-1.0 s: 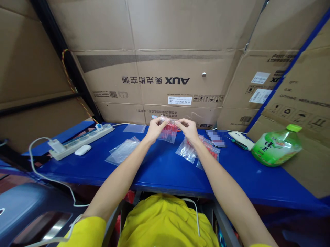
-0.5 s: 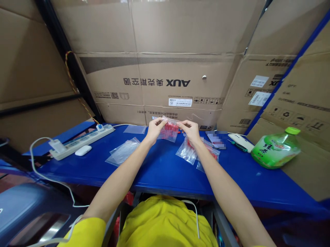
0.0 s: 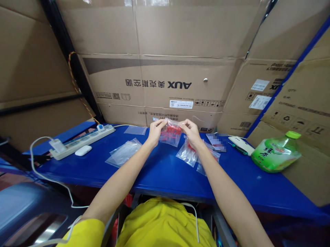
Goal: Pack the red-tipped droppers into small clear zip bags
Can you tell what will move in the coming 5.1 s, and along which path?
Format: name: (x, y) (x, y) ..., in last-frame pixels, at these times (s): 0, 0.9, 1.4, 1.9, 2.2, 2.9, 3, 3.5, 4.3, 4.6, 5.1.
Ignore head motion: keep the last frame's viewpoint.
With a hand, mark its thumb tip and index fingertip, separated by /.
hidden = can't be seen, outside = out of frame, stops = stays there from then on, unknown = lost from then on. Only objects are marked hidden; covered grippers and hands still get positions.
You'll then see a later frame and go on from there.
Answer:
clear zip bag of red droppers: (171, 133) (210, 163) stops
small clear zip bag: (125, 152) (125, 152) (129, 146) (149, 141) (156, 137) (161, 133) (162, 133) (164, 128) (157, 126) (157, 126) (159, 129)
left hand: (168, 120)/(168, 125) (138, 140)/(135, 133) (136, 141)/(136, 136) (158, 134)/(158, 131) (161, 132)/(159, 127) (163, 132)/(161, 136) (163, 133)/(160, 137) (166, 131)/(163, 137) (161, 125)/(161, 129) (165, 127)/(164, 128) (163, 124)/(163, 133)
right hand: (179, 124)/(182, 127) (198, 136)/(196, 134) (172, 137)/(168, 133) (160, 134)/(160, 133) (165, 132)/(166, 133) (166, 131)/(169, 133) (169, 131)/(171, 133) (172, 131)/(172, 130) (164, 136)/(169, 130) (167, 134)/(167, 128) (162, 136)/(163, 138)

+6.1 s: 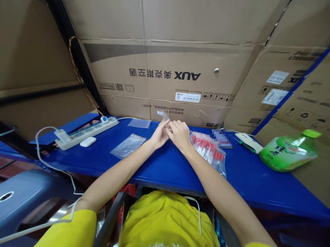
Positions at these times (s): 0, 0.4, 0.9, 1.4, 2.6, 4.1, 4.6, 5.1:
small clear zip bag: (165, 120) (165, 121) (153, 120) (151, 122) (156, 120) (149, 123) (154, 121) (160, 120)
red-tipped dropper: hidden hidden hidden (167, 134) (161, 127) hidden hidden hidden
red-tipped dropper: hidden hidden hidden hidden hidden (175, 122) (162, 129) (165, 126)
left hand: (170, 119)/(171, 122) (167, 118)/(169, 123) (155, 115)/(154, 117) (148, 113)/(149, 114) (162, 122)/(157, 113) (147, 117)/(150, 115) (156, 118)/(165, 115) (166, 124)/(171, 118)
right hand: (167, 128)/(168, 129) (173, 126)/(170, 128) (175, 127)/(173, 121) (171, 135)/(170, 134) (163, 129)/(160, 127) (179, 122)/(178, 121) (162, 131)/(160, 129) (168, 128)/(170, 128)

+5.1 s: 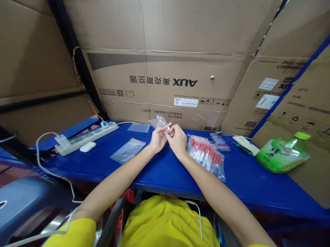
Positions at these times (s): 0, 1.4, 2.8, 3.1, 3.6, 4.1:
small clear zip bag: (160, 124) (152, 125) (154, 126) (157, 126) (158, 125) (160, 124)
red-tipped dropper: hidden (169, 136) (161, 132) (163, 131) stops
left hand: (165, 128)/(171, 122) (153, 123)/(153, 122) (155, 123)/(162, 120) (161, 126)/(166, 122) stops
right hand: (167, 132)/(170, 132) (174, 139)/(171, 136) (161, 135)/(161, 133) (164, 133)/(162, 130) (164, 133)/(163, 130) (164, 132)/(164, 132)

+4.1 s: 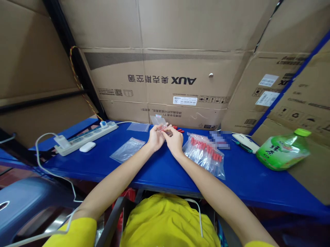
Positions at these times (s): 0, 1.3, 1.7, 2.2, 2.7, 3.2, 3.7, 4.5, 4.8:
small clear zip bag: (159, 123) (143, 125) (152, 124) (160, 123) (152, 126) (149, 125) (145, 124) (149, 124) (153, 124)
red-tipped dropper: hidden (165, 128) (158, 131) (164, 128) hidden hidden hidden hidden hidden
red-tipped dropper: hidden hidden hidden hidden hidden hidden (170, 131) (161, 133) (160, 131)
left hand: (162, 126)/(165, 123) (142, 121)/(147, 117) (153, 123)/(158, 120) (163, 127)/(163, 123) (154, 124)/(154, 124) (151, 124)/(150, 124) (146, 122)/(147, 121) (150, 123)/(150, 123) (155, 124)/(156, 122)
right hand: (163, 131)/(163, 131) (169, 130)/(168, 129) (161, 135)/(158, 131) (165, 131)/(169, 129) (173, 129)/(173, 124) (182, 136)/(180, 133) (178, 133)/(175, 132) (161, 133)/(159, 132) (160, 134)/(156, 130)

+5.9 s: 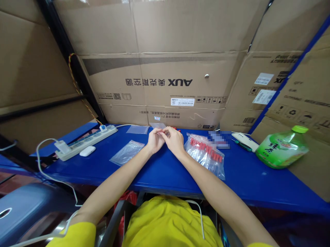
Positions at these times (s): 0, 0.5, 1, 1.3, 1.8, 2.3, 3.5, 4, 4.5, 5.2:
small clear zip bag: (158, 127) (160, 125) (161, 127) (169, 124) (173, 134) (166, 136) (166, 136) (164, 135) (164, 136) (168, 133)
left hand: (162, 129)/(163, 129) (162, 129)/(162, 127) (155, 121)/(163, 124) (158, 122)/(159, 125) (164, 123)/(164, 126) (165, 124)/(164, 127) (166, 125)/(165, 127) (164, 124)/(164, 127) (167, 127)/(165, 129) (162, 122)/(161, 124)
right hand: (161, 132)/(162, 132) (162, 133)/(162, 132) (166, 129)/(164, 130) (177, 120)/(175, 123) (176, 120)/(175, 125) (166, 129)/(167, 131) (167, 128)/(169, 130) (168, 127)/(171, 130) (167, 127)/(168, 129) (173, 123)/(176, 127)

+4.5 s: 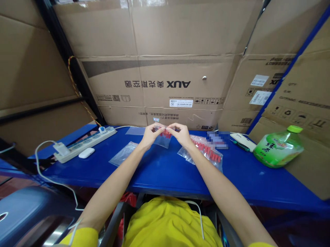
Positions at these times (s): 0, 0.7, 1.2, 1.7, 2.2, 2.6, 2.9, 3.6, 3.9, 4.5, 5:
small clear zip bag: (163, 137) (166, 134) (180, 138) (219, 162) (223, 166) stops
small empty clear zip bag: (124, 154) (124, 154) (124, 154) (124, 154) (131, 152) (142, 136) (155, 126) (163, 128) (162, 128) (167, 133) (165, 121)
left hand: (166, 128)/(164, 130) (161, 123)/(160, 125) (164, 126)/(167, 131) (136, 140)/(136, 135) (134, 146)/(135, 138) (147, 131)/(150, 123) (156, 124)/(159, 118) (167, 127)/(166, 127) (168, 126)/(166, 131) (171, 129)/(167, 133) (168, 121)/(176, 126)
right hand: (166, 128)/(167, 130) (172, 124)/(175, 128) (186, 127)/(188, 129) (219, 148)/(223, 148) (186, 133)/(185, 130) (179, 135)/(178, 130) (180, 134)/(178, 131) (168, 129)/(170, 131) (167, 128)/(169, 132) (171, 131)/(173, 130) (173, 125)/(179, 125)

